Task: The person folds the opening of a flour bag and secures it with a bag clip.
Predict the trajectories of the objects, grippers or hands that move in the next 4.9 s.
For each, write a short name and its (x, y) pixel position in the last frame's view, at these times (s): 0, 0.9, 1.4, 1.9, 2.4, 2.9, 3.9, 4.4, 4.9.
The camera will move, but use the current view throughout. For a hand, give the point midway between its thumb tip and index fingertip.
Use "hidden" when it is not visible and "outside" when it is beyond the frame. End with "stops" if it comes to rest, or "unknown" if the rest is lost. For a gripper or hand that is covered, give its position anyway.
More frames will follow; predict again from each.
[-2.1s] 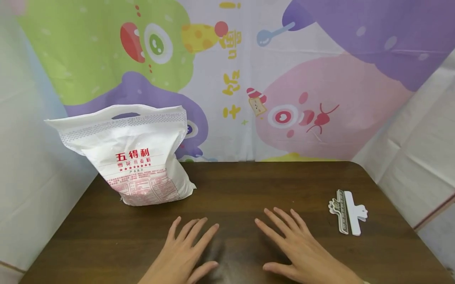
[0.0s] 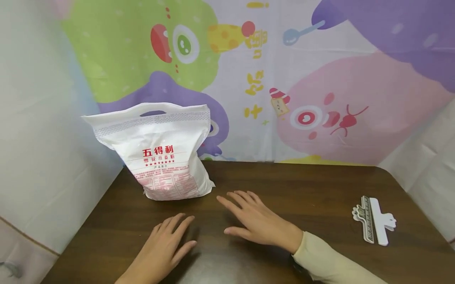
left hand: (193, 224) (162, 205) (147, 187) (146, 177) (162, 167) stops
right hand: (219, 210) (219, 199) (216, 188) (208, 165) (187, 165) (185, 168) (187, 170) stops

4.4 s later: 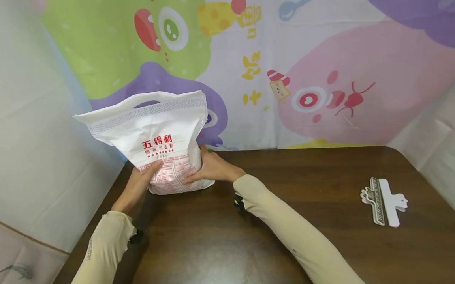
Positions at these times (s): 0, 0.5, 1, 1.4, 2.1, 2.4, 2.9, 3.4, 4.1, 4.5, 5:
white flour bag with red print: (157, 144) (158, 145) (163, 148) (165, 149) (172, 152) (176, 154) (180, 156) (185, 158) (192, 161) (195, 162) (203, 165)
left hand: (163, 159) (163, 159) (166, 162) (168, 164) (174, 167) (178, 168) (181, 170) (186, 172) (192, 175) (195, 177) (201, 180)
right hand: (188, 162) (187, 165) (191, 167) (193, 167) (198, 172) (202, 174) (208, 175) (215, 177) (221, 180) (222, 183) (230, 186)

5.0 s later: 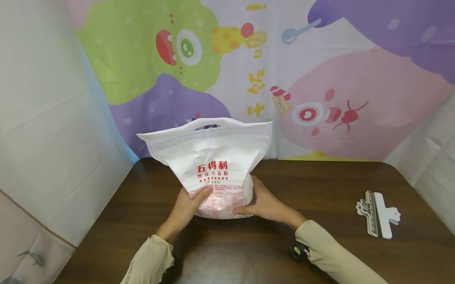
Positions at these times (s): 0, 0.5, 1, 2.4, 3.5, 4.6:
white flour bag with red print: (212, 169) (221, 172) (229, 175) (249, 184) (265, 192) (278, 199)
left hand: (210, 183) (218, 186) (225, 188) (241, 195) (253, 201) (266, 212)
right hand: (236, 190) (243, 194) (249, 197) (267, 205) (281, 214) (293, 223)

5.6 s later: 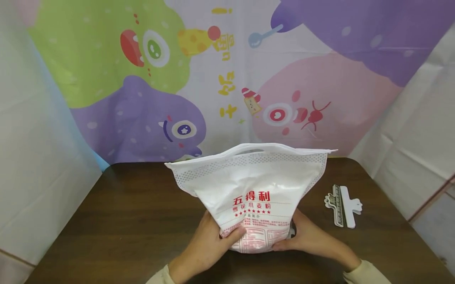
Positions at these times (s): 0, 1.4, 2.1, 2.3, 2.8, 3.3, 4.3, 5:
left hand: (240, 212) (237, 216) (224, 211) (214, 205) (198, 188) (190, 169) (187, 167) (181, 166)
right hand: (269, 221) (270, 219) (283, 209) (296, 196) (308, 171) (309, 158) (314, 161) (323, 160)

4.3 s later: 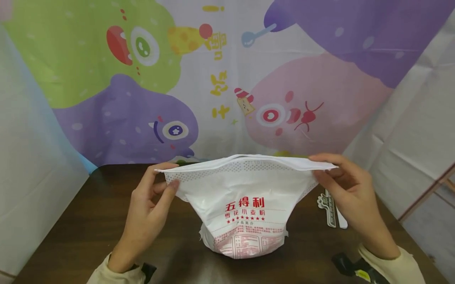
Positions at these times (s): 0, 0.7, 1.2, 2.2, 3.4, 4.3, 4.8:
white flour bag with red print: (245, 204) (245, 204) (245, 205) (245, 207) (245, 207) (252, 208) (253, 209)
left hand: (178, 173) (171, 173) (173, 182) (176, 178) (180, 179) (265, 177) (294, 173)
right hand: (308, 166) (318, 166) (312, 171) (310, 173) (312, 172) (310, 174) (309, 174)

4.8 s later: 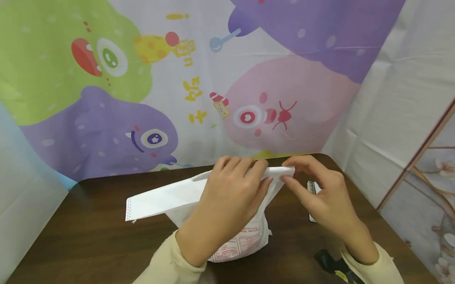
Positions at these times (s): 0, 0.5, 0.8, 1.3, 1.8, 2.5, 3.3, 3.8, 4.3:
left hand: (263, 171) (261, 173) (254, 177) (254, 185) (250, 187) (232, 192) (226, 193) (225, 192) (225, 189)
right hand: (279, 171) (275, 173) (273, 175) (266, 182) (265, 182) (266, 182) (266, 179) (273, 177) (272, 176)

